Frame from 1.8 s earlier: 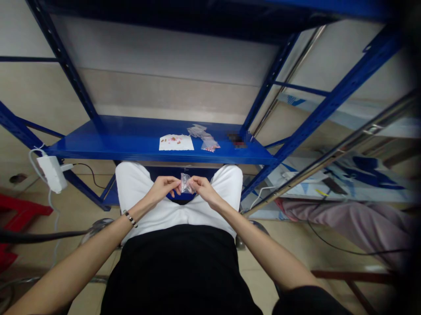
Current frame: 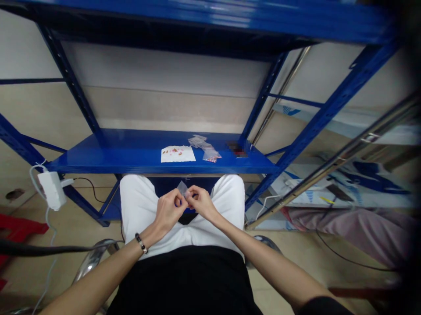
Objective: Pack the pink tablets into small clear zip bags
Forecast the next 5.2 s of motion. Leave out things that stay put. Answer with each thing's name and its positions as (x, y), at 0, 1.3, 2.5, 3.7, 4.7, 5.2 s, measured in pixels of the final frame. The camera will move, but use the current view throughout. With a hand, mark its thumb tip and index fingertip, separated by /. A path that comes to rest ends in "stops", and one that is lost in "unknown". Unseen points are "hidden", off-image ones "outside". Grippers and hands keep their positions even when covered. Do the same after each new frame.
small clear zip bag: (184, 192) (188, 189) (179, 126) (176, 142) (178, 140) (181, 131)
left hand: (184, 198)/(182, 202) (187, 197)/(187, 195) (176, 132)/(174, 130) (171, 137)/(177, 137) (172, 134)/(176, 135) (176, 123)/(177, 122)
right hand: (187, 194)/(186, 194) (195, 185)/(195, 180) (201, 180)/(196, 181) (191, 191)/(185, 194) (192, 188)/(186, 197) (192, 190)/(186, 198)

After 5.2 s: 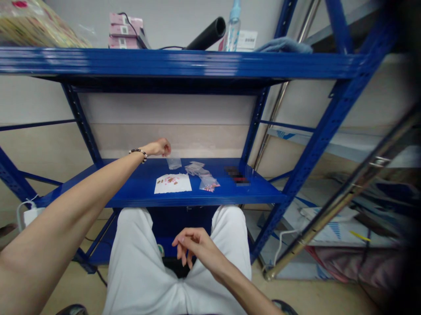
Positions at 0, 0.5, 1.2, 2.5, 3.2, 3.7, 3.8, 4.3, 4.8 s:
small clear zip bag: (209, 182) (209, 182) (209, 178) (174, 241) (178, 244) (182, 231) (181, 232) (175, 205) (171, 168)
right hand: (178, 234)/(173, 245) (195, 211)/(190, 217) (211, 177)/(210, 178) (176, 240)/(176, 239) (184, 243)/(181, 235) (190, 233)/(189, 218) (189, 234)/(188, 217) (196, 227)/(195, 213) (193, 228)/(190, 225)

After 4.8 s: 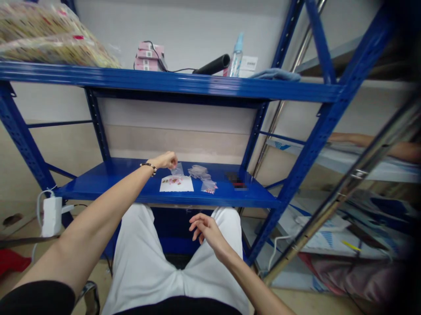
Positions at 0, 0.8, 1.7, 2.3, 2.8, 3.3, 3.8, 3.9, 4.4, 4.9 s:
small clear zip bag: (177, 170) (179, 175) (178, 173) (176, 172) (175, 173) (177, 172) (179, 171) (180, 170) (205, 161) hidden
left hand: (173, 169)/(175, 168) (178, 172)/(179, 171) (172, 169)/(175, 170) (169, 167)/(174, 168) (170, 167)/(173, 166) (172, 168)/(175, 168) (175, 167)/(176, 167) (176, 167)/(177, 167) (193, 198)/(199, 197) (186, 266)/(189, 269)
right hand: (194, 223)/(192, 221) (195, 225)/(190, 222) (195, 228)/(189, 229) (194, 229)/(188, 230) (194, 229)/(188, 231) (181, 175)/(186, 165) (179, 168)/(179, 169) (180, 168)/(180, 168) (205, 158)/(204, 159) (198, 167)/(199, 163)

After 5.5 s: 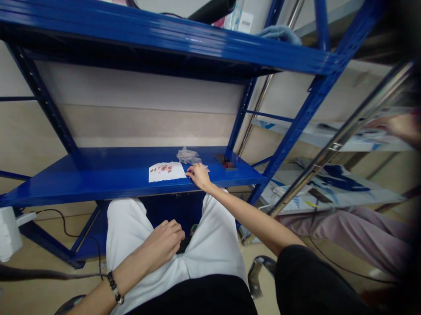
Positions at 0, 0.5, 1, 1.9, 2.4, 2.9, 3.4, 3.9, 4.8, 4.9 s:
small clear zip bag: (201, 170) (201, 170) (201, 170) (199, 170) (198, 171) (207, 162) (180, 222) stops
pink tablet: (188, 177) (185, 189) hidden hidden hidden hidden hidden hidden hidden hidden
left hand: (180, 239)/(182, 244) (181, 193)/(188, 192) (177, 192)/(178, 194) (178, 162)/(180, 161) (181, 148)/(182, 152) (189, 205)/(191, 201) (179, 218)/(182, 223) (182, 221)/(180, 223) (186, 227)/(176, 227) (187, 229)/(178, 230)
right hand: (187, 174)/(188, 174) (200, 179)/(196, 177) (189, 196)/(186, 191) (207, 168)/(204, 164) (201, 171)/(202, 173) (211, 169)/(209, 172) (184, 216)/(184, 204) (186, 215)/(184, 219) (178, 223)/(180, 225) (178, 224)/(179, 227)

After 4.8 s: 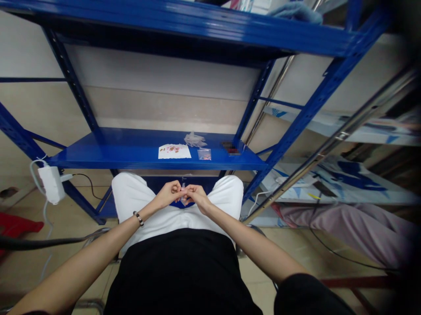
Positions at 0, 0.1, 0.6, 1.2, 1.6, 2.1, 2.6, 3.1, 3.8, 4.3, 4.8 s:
small clear zip bag: (184, 191) (184, 192) (182, 190) (181, 193) (182, 192) (182, 191) (180, 188) (182, 193) (187, 183) (187, 179) (179, 138)
left hand: (188, 191)/(180, 192) (188, 193)/(181, 194) (187, 189)/(185, 196) (184, 191)/(183, 198) (184, 191)/(184, 197) (185, 194)/(185, 198) (183, 189)/(183, 191) (178, 191)/(178, 193) (180, 181)/(181, 181) (182, 183)/(181, 183) (176, 141)/(173, 141)
right hand: (182, 189)/(183, 192) (181, 189)/(182, 193) (183, 186)/(183, 189) (183, 190)/(182, 192) (184, 191)/(183, 192) (185, 193)/(182, 193) (183, 187)/(181, 188) (187, 193)/(186, 193) (189, 183)/(189, 181) (192, 177)/(193, 171) (198, 178)/(197, 173)

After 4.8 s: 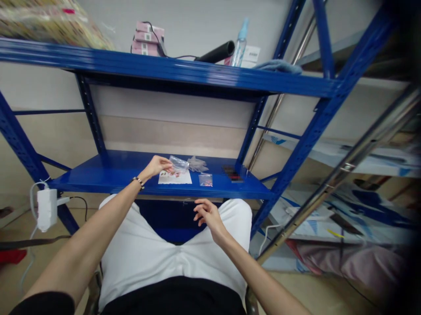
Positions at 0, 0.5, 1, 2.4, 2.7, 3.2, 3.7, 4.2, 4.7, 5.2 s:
small clear zip bag: (179, 164) (184, 166) (181, 167) hidden (207, 156) (211, 157) (210, 158) (209, 151) (208, 155) hidden
left hand: (175, 167)/(173, 167) (180, 165)/(181, 166) (184, 164)/(184, 165) unknown
right hand: (197, 208)/(196, 202) (197, 209)/(194, 209) (202, 212)/(194, 213) (202, 214)/(192, 216) (211, 194)/(205, 191) (213, 168)/(214, 166) (210, 164)/(209, 160) (210, 153)/(210, 152) (209, 158)/(208, 156) (206, 166)/(204, 168)

